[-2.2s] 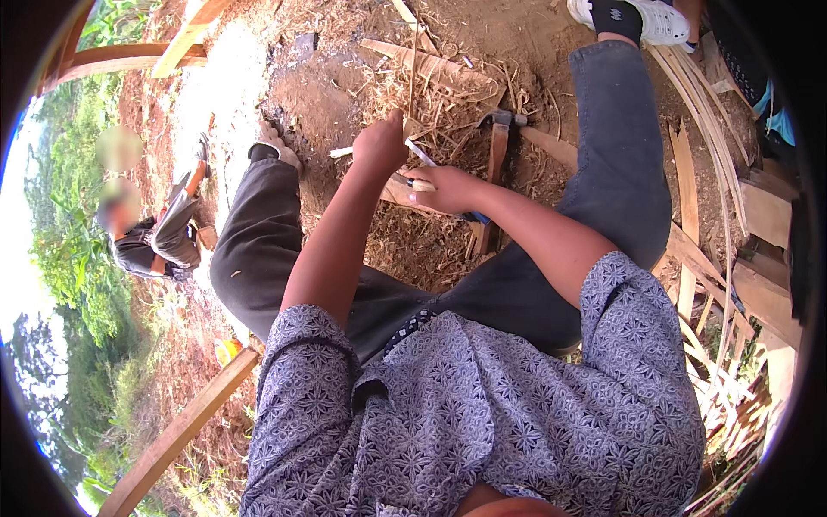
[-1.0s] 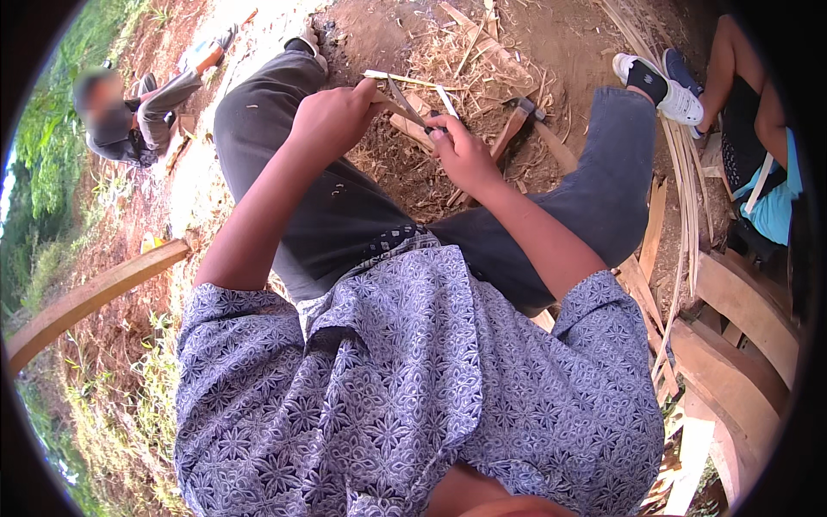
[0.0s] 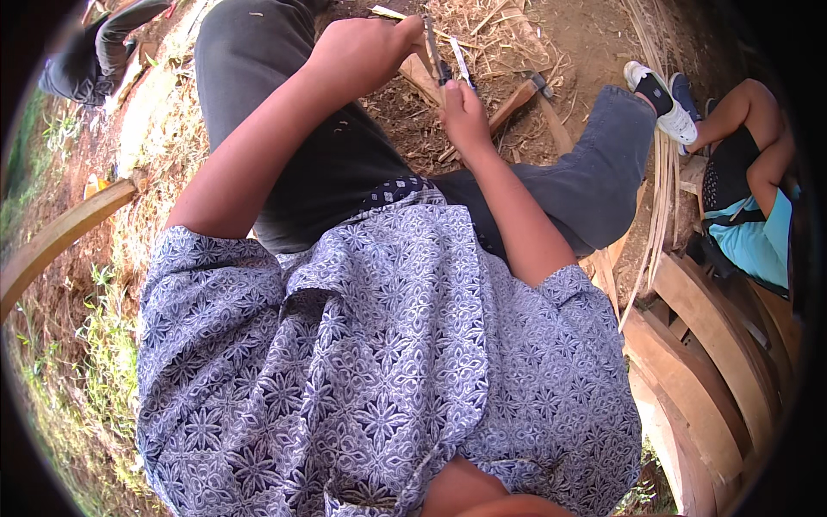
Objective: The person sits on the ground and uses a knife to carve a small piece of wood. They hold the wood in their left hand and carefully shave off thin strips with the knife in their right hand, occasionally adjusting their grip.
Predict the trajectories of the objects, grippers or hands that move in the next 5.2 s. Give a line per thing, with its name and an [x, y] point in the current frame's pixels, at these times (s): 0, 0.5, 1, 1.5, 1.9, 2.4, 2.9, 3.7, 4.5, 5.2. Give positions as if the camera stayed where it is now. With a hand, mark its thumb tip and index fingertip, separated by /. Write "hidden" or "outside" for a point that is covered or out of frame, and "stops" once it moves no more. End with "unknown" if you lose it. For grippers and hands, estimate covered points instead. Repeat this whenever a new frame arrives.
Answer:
thin wooden stick: [430, 49] [424, 58] [420, 54] [427, 58] [419, 51] [412, 46] [426, 49] [421, 51] [422, 46] [423, 42]
carving knife with wooden handle: [441, 75] [463, 58] [442, 67] [441, 85] [437, 80] [432, 68] [444, 78] [447, 65] [446, 80] [426, 68]
left hand: [403, 49]/[398, 35] [403, 50]/[395, 39] [407, 50]/[390, 44] [412, 49]/[392, 41] [403, 47]/[387, 39] [402, 44]/[382, 38] [409, 44]/[389, 38] [408, 48]/[389, 42] [402, 48]/[381, 43] [419, 34]/[406, 26]
right hand: [447, 85]/[432, 94] [458, 79]/[438, 87] [452, 77]/[440, 88] [450, 84]/[441, 96] [449, 85]/[435, 97] [441, 84]/[439, 70] [453, 81]/[449, 68] [451, 77]/[448, 66] [448, 88]/[449, 81] [434, 79]/[434, 68]

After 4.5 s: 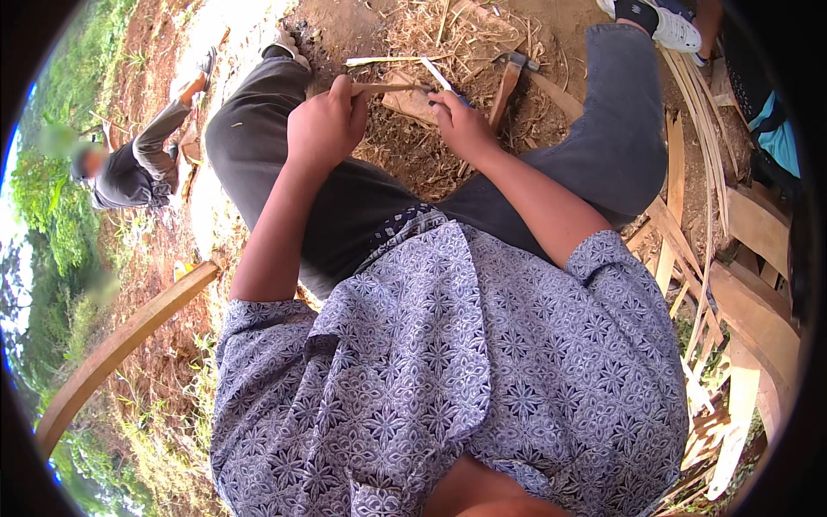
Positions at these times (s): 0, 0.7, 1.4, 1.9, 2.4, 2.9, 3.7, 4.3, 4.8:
thin wooden stick: [380, 88] [380, 83] [397, 76] [371, 91] [371, 90] [379, 82] [378, 86] [371, 84] [367, 85]
carving knife with wooden handle: [430, 101] [413, 95] [430, 97] [406, 94] [406, 94] [422, 94] [422, 111] [419, 115] [419, 119]
left hand: [363, 99]/[346, 102] [372, 79]/[359, 77] [391, 69]/[379, 61] [363, 92]/[346, 93] [361, 90]/[345, 94] [367, 80]/[352, 81] [369, 81]/[353, 81] [362, 82]/[349, 80] [362, 81]/[347, 79]
right hand: [435, 108]/[435, 100] [424, 103]/[422, 92] [435, 106]/[439, 84] [405, 114]/[409, 95] [406, 114]/[410, 93] [417, 107]/[422, 93] [419, 120]/[425, 112] [416, 123]/[422, 110] [419, 128]/[425, 115]

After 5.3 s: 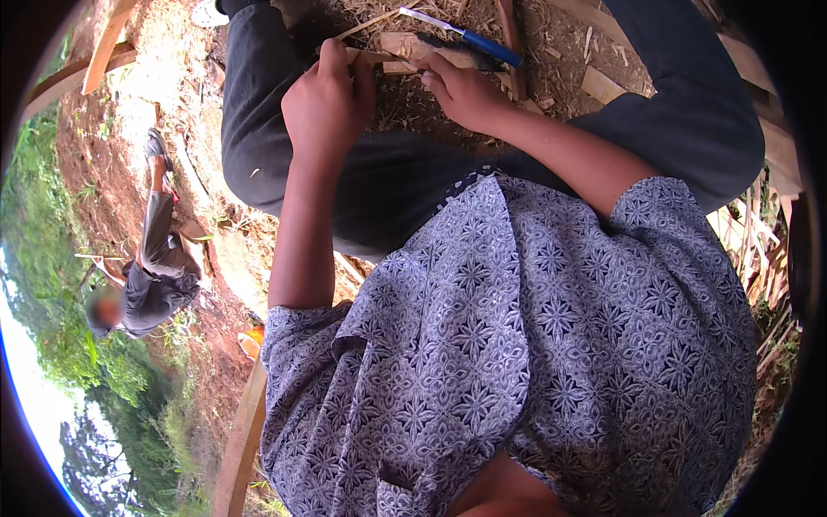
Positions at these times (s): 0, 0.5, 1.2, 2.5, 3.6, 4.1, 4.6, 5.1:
thin wooden stick: [370, 57] [369, 60] [373, 60] [363, 64] [368, 60] [369, 58] [372, 56] [359, 72]
carving knife with wooden handle: [419, 70] [403, 36] [427, 71] [424, 74] [419, 53] [421, 73] [427, 66] [424, 74]
left hand: [364, 60]/[347, 65] [355, 61]/[339, 68] [355, 59]/[342, 67] [351, 62]/[336, 72] [355, 63]/[339, 74] [355, 62]/[342, 68] [358, 65]/[344, 72] [345, 77]/[335, 91]
right hand: [429, 79]/[424, 63] [418, 59]/[410, 37] [432, 79]/[427, 63] [433, 80]/[430, 71] [427, 63]/[421, 54] [433, 75]/[429, 67] [441, 78]/[435, 59] [437, 89]/[430, 70]

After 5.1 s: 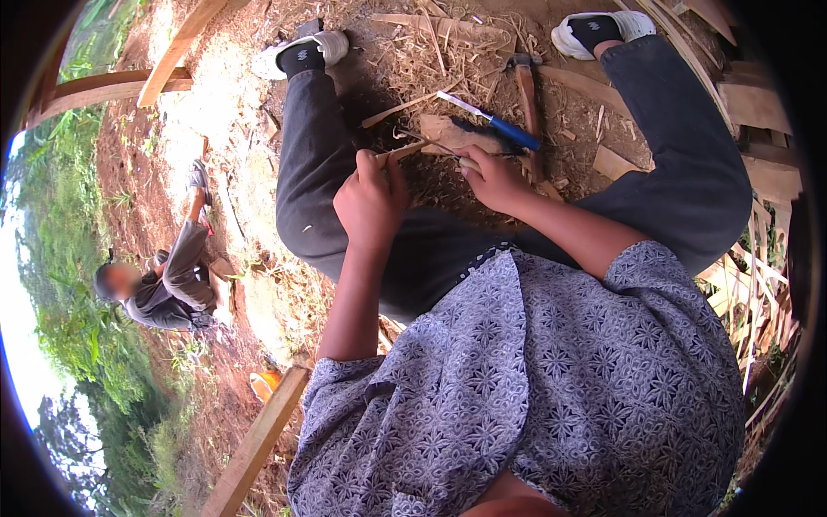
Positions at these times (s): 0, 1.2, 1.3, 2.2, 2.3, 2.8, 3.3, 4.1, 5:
carving knife with wooden handle: [455, 155] [431, 147] [437, 154] [427, 145] [450, 158] [431, 144] [444, 136] [461, 158] [444, 156]
left hand: [389, 156]/[380, 167] [400, 177]/[386, 184] [400, 176]/[386, 183] [407, 169]/[392, 174] [406, 169]/[391, 174] [402, 165]/[387, 170] [392, 163]/[380, 167] [394, 156]/[382, 161] [395, 166]/[381, 172]
right hand: [465, 170]/[460, 152] [452, 165]/[448, 150] [457, 166]/[452, 152] [449, 161]/[440, 146] [454, 159]/[448, 147] [449, 160]/[442, 146] [458, 152]/[451, 134] [455, 165]/[451, 150] [451, 166]/[445, 150]

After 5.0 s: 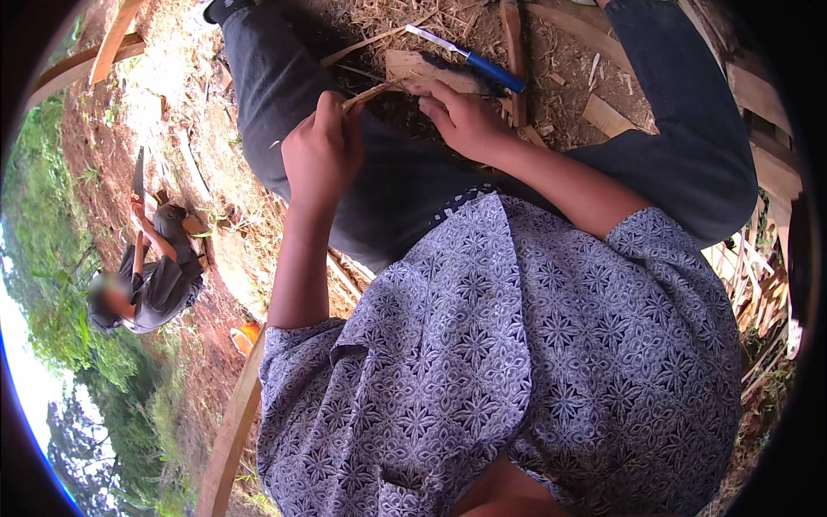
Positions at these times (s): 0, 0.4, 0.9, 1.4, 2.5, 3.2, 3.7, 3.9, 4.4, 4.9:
thin wooden stick: [367, 94] [370, 96] [367, 96] [363, 99] [354, 98] [359, 88] [360, 94] [362, 86] [371, 81] [380, 70]
carving knife with wooden handle: [416, 93] [409, 87] [427, 93] [396, 86] [403, 73] [427, 74] [421, 95] [428, 95] [431, 92] [417, 75]
left hand: [356, 106]/[340, 115] [362, 103]/[345, 113] [355, 105]/[343, 111] [353, 107]/[340, 114] [339, 104]/[327, 116] [349, 113]/[341, 132] [357, 101]/[344, 119] [351, 89]/[339, 106] [362, 77]/[349, 85] [374, 68]/[356, 83]
right hand: [424, 104]/[416, 87] [424, 103]/[416, 85] [428, 102]/[423, 84] [419, 106]/[409, 87] [420, 97]/[411, 75] [439, 95]/[432, 75] [440, 103]/[427, 98] [440, 100]/[428, 84] [434, 98]/[423, 64] [425, 89]/[407, 52]

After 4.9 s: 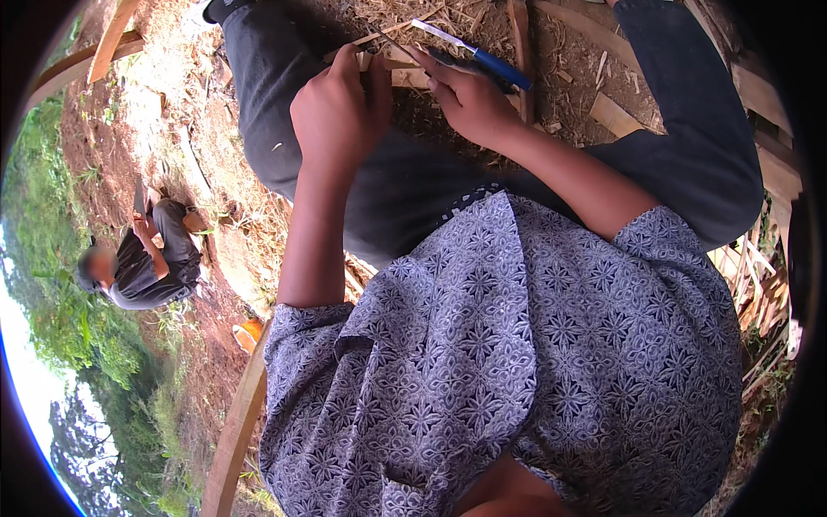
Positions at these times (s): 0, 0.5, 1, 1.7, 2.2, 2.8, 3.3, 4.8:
thin wooden stick: [389, 63] [391, 55] [390, 63] [383, 71] [378, 74] [378, 72] [377, 68] [375, 102]
carving knife with wooden handle: [425, 70] [441, 72] [420, 52] [407, 67] [421, 49] [426, 79] [426, 82] [438, 93]
left hand: [383, 61]/[364, 77] [383, 58]/[366, 69] [381, 58]/[363, 68] [374, 68]/[359, 80] [368, 70]/[354, 82] [369, 66]/[357, 78] [367, 64]/[352, 60] [368, 110]/[356, 116]
right hand: [433, 84]/[415, 46] [443, 83]/[427, 47] [428, 78]/[411, 38] [428, 90]/[407, 48] [428, 75]/[414, 38] [434, 88]/[418, 65] [436, 92]/[418, 66] [445, 97]/[438, 88]

